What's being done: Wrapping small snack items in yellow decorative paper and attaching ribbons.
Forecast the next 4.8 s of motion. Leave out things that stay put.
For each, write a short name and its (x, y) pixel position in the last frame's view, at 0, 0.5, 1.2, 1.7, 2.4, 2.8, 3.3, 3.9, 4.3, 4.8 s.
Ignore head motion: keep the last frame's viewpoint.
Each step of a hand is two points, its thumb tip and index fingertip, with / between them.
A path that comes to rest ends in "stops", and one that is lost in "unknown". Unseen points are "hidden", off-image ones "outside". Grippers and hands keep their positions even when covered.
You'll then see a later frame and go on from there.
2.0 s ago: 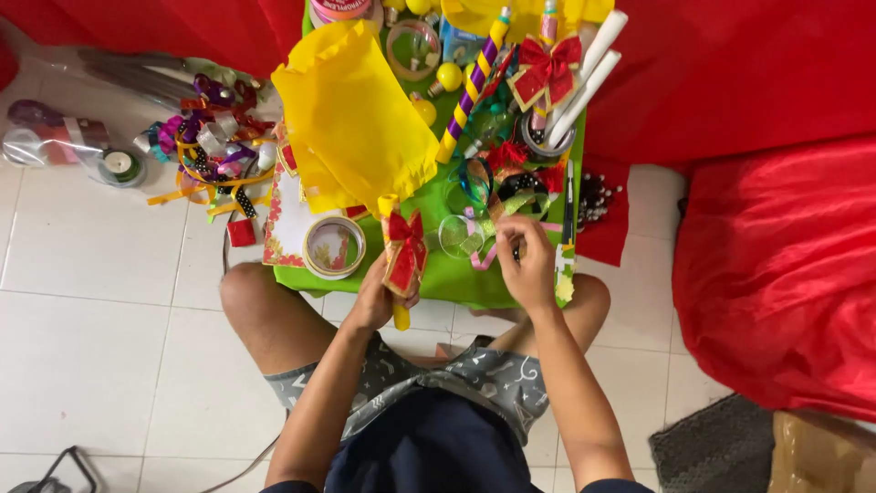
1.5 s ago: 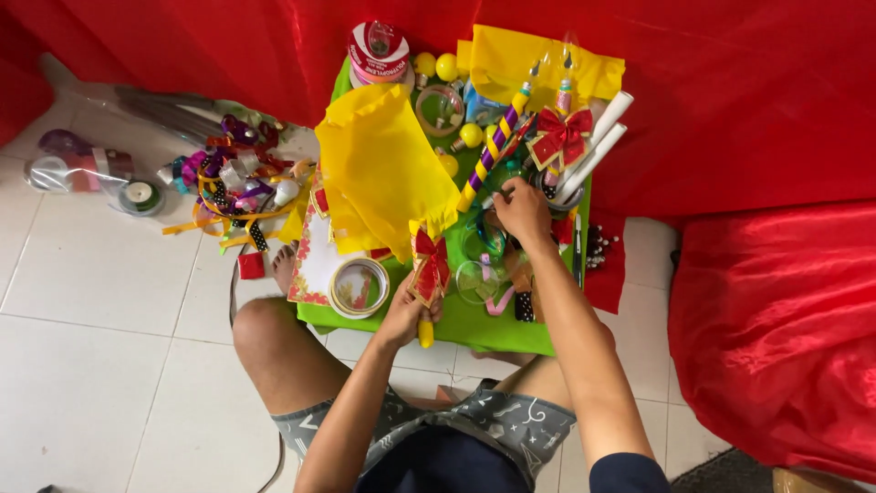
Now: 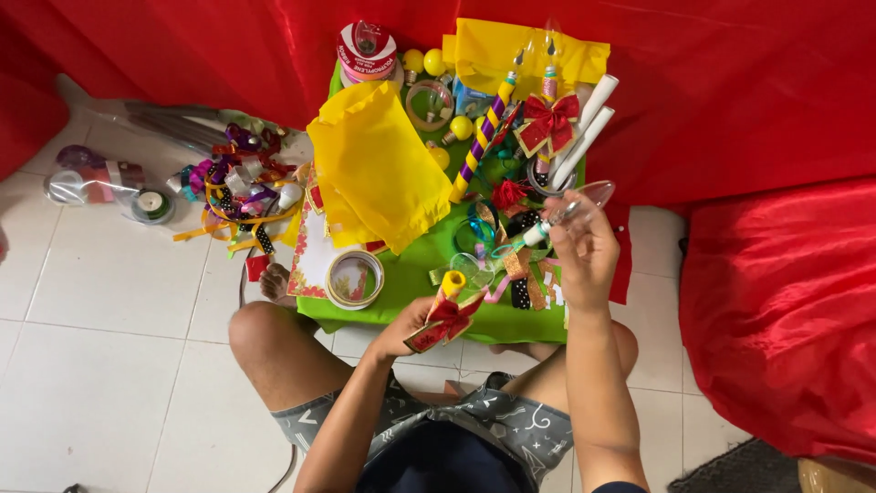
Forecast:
yellow ribbon-wrapped candle tube with red bow: (442, 315) (437, 323) (395, 288) (400, 296) stops
clear flame-shaped light bulb: (580, 204) (575, 216) (434, 277) (439, 286) stops
small white bulb socket with green wires: (535, 234) (547, 258) (454, 294) (453, 305) (455, 300) (456, 302) (447, 301) (452, 305) stops
left hand: (454, 330)/(451, 329) (449, 342)/(451, 335) (389, 298)/(423, 260) (394, 295)/(431, 267) (387, 304)/(428, 268) (388, 301)/(427, 269) (389, 302)/(431, 276) (390, 305)/(431, 274) (399, 307)/(428, 272) (406, 313)/(427, 273)
right hand: (553, 227)/(561, 195) (566, 245)/(566, 200) (455, 299)/(445, 283) (464, 288)/(445, 310) (449, 307)/(456, 299) (451, 308)/(455, 303) (456, 298)/(445, 311) (449, 314)/(457, 303) stops

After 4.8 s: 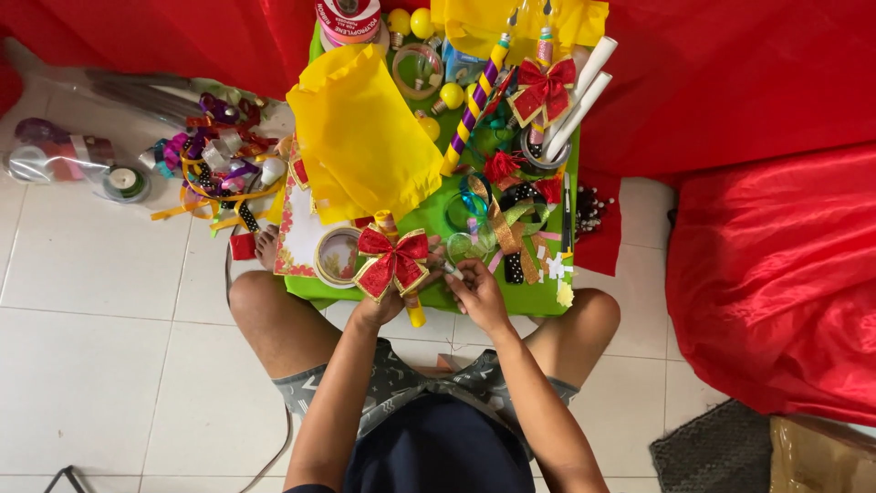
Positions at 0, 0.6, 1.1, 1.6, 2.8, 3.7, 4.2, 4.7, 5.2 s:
yellow ribbon-wrapped candle tube with red bow: (398, 266) (394, 267) (434, 299) (448, 316) (448, 314) (449, 313) (441, 316) (429, 310) (437, 316)
clear flame-shaped light bulb: (434, 256) (430, 258) hidden hidden hidden hidden hidden (472, 320) (501, 289)
small white bulb socket with green wires: (454, 271) (448, 271) (526, 256) (508, 286) (473, 294) (469, 294) (446, 273) (431, 255) (450, 274)
left hand: (403, 281)/(424, 240) (396, 280)/(421, 238) (438, 322)/(460, 303) (447, 334)/(465, 317) (450, 333)/(470, 312) (452, 335)/(473, 313) (457, 365)/(484, 313) (437, 322)/(441, 319) (449, 332)/(461, 322)
right hand: (449, 279)/(455, 270) (457, 275)/(450, 267) (529, 260)/(530, 247) (504, 299)/(509, 273) (467, 311)/(467, 280) (467, 307)/(465, 285) (512, 289)/(508, 231) (484, 314)/(474, 274) (495, 304)/(493, 259)

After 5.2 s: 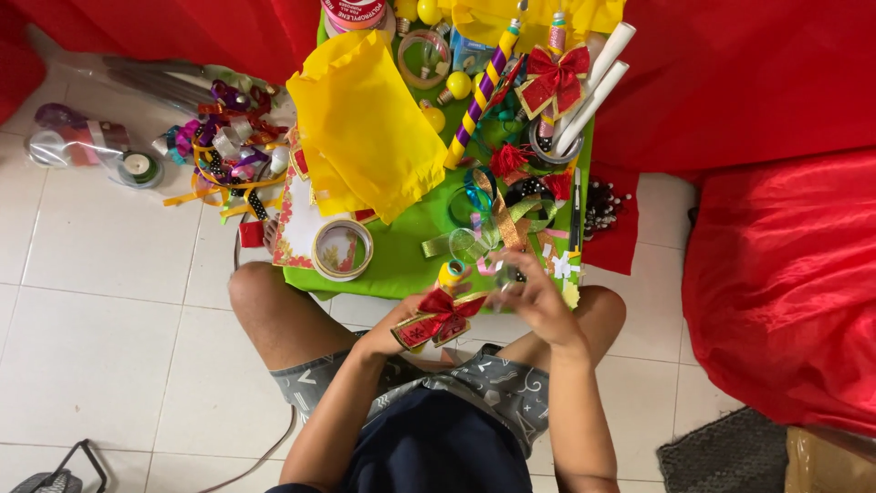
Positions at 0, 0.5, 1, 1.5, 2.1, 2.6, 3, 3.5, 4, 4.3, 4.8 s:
yellow ribbon-wrapped candle tube with red bow: (438, 311) (451, 303) (455, 304) (456, 305) (460, 307) (456, 303) (458, 304) (457, 300) (456, 301) (454, 297) (453, 292)
clear flame-shaped light bulb: (505, 285) (514, 262) (515, 266) (512, 269) (518, 272) (522, 267) (521, 266) (516, 258) (512, 257) (511, 254) (506, 253)
small white bulb socket with green wires: (453, 268) (483, 281) (487, 284) (488, 286) (492, 289) (489, 282) (490, 281) (487, 279) (486, 278) (484, 274) (480, 270)
left hand: (450, 327)/(463, 318) (437, 330)/(469, 298) (436, 333)/(469, 306) (437, 331)/(465, 311) (442, 332)/(465, 318) (438, 330)/(453, 321) (448, 328)/(463, 316) (444, 329)/(449, 325) (440, 328)/(446, 322) (438, 326)/(444, 320) (433, 321)/(442, 312)
right hand: (499, 299)/(498, 254) (493, 286)/(538, 223) (507, 271)/(518, 233) (523, 276)/(512, 232) (532, 281)/(521, 233) (507, 271)/(522, 230) (508, 266)/(515, 235) (503, 275)/(513, 234) (509, 272)/(509, 232) (501, 269)/(508, 234) (491, 257)/(509, 230)

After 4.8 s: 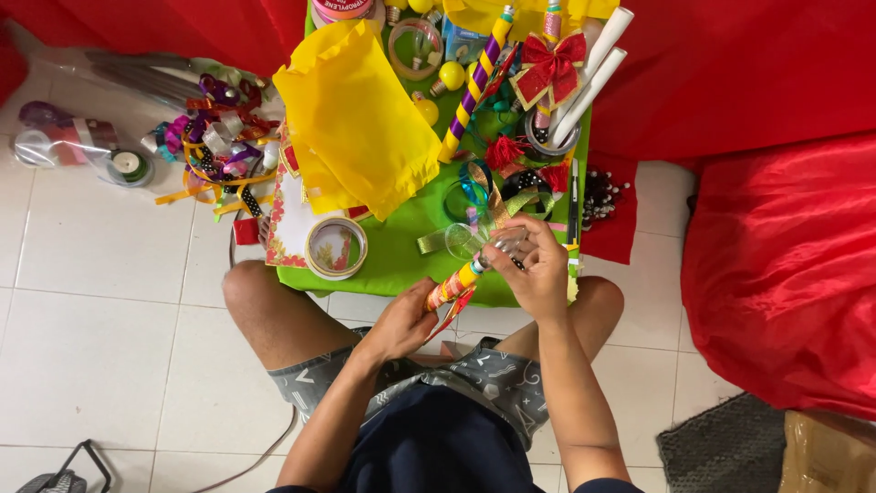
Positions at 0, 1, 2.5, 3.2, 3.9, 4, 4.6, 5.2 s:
yellow ribbon-wrapped candle tube with red bow: (450, 288) (431, 197) (426, 222) (419, 224) (431, 237) (435, 238) (449, 241) (446, 244)
clear flame-shaped light bulb: (504, 248) (414, 77) (410, 120) (405, 127) (434, 141) (447, 148) (472, 159) (474, 166)
small white bulb socket with green wires: (478, 266) (419, 117) (415, 151) (409, 162) (433, 180) (441, 185) (462, 194) (462, 201)
left hand: (431, 318)/(439, 308) (430, 222)/(425, 202) (424, 244)/(431, 233) (418, 257)/(418, 238) (443, 266)/(430, 238) (446, 269)/(434, 241) (451, 278)/(441, 248) (441, 279)/(443, 242)
right hand: (488, 253)/(506, 225) (432, 264)/(430, 235) (431, 281)/(437, 253) (425, 282)/(433, 257) (501, 253)/(486, 228) (502, 258)/(488, 223) (492, 248)/(476, 221) (473, 262)/(467, 228)

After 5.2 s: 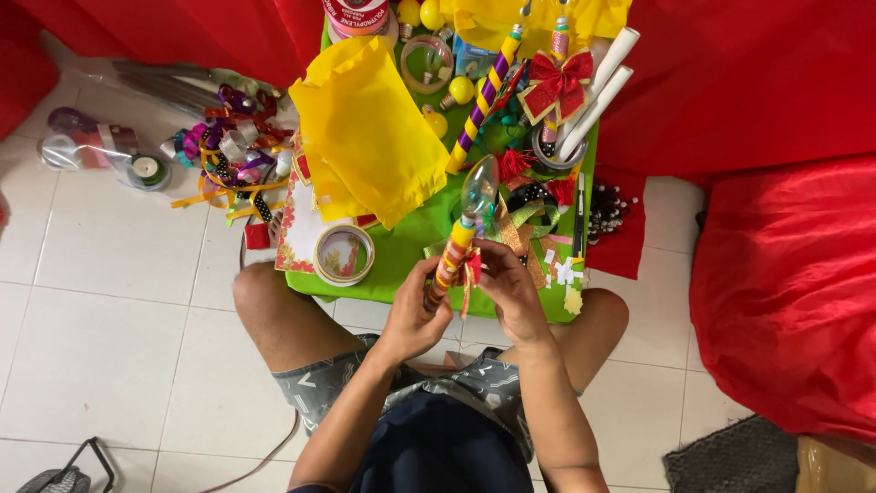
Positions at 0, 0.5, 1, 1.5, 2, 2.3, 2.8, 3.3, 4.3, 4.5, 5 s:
yellow ribbon-wrapped candle tube with red bow: (452, 263) (447, 284) (442, 288) (444, 293) (433, 279) (425, 262) (433, 245) (429, 232) (446, 233) stops
clear flame-shaped light bulb: (480, 186) (481, 204) (475, 202) (485, 207) (435, 176) (406, 156) (413, 152) (410, 151) (430, 149) stops
small white bulb socket with green wires: (468, 220) (467, 238) (462, 235) (470, 240) (435, 210) (413, 191) (417, 177) (416, 172) (434, 169) stops
left hand: (445, 297)/(449, 260) (446, 287)/(455, 283) (451, 295)/(450, 281) (451, 301)/(453, 285) (434, 280)/(433, 293) (414, 257)/(422, 259) (405, 268)/(416, 242) (423, 276)/(430, 258) (419, 275)/(425, 268) (419, 273)/(425, 266) (413, 279)/(418, 269)
right hand: (477, 281)/(472, 246) (470, 287)/(467, 252) (463, 293)/(464, 279) (469, 294)/(467, 283) (481, 267)/(475, 253) (433, 315)/(440, 288) (438, 291)/(447, 273) (440, 287)/(444, 259) (547, 251)/(563, 244) (544, 250)/(557, 245) (548, 269)/(555, 269)

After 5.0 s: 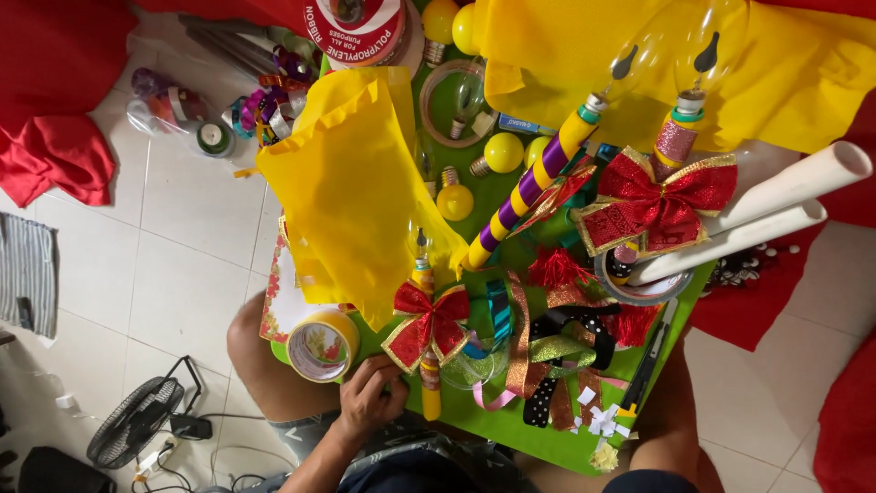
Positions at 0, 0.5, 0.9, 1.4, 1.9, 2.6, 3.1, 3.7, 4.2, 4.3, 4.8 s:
yellow ribbon-wrapped candle tube with red bow: (427, 344) (427, 344) (427, 344) (427, 344) (427, 344) (427, 344) (427, 344) (459, 334) (516, 395) (536, 405) (588, 411)
clear flame-shaped light bulb: (420, 236) (420, 236) (420, 236) (420, 236) (420, 236) (420, 236) (420, 236) (438, 229) (524, 260) (564, 267) (650, 272)
small white bulb socket with green wires: (422, 264) (422, 264) (422, 264) (422, 264) (422, 264) (422, 264) (422, 264) (445, 258) (523, 304) (554, 314) (627, 318)
white plastic tube: (773, 194) (773, 194) (773, 194) (773, 194) (696, 188) hidden outside (153, 461) (116, 386) (160, 337) (218, 308)
crumpled yellow wrapping sheet: (356, 189) (356, 189) (356, 189) (356, 189) (356, 189) (356, 189) (356, 189) (356, 189) (356, 189) (356, 189) (351, 213)
left hand: (393, 373)/(399, 366) (389, 376)/(395, 369) (387, 381)/(392, 379) (383, 379)/(390, 380) (396, 377)/(399, 379) (399, 391)/(396, 387) outside/(468, 489) (248, 398)/(252, 389) (289, 332)/(279, 310) (317, 301)/(314, 275) (349, 261)/(337, 246)
right hand: (607, 325)/(620, 323) (623, 300)/(625, 307) (637, 284)/(632, 296) (691, 276)/(691, 274) (745, 115)/(853, 77) unknown

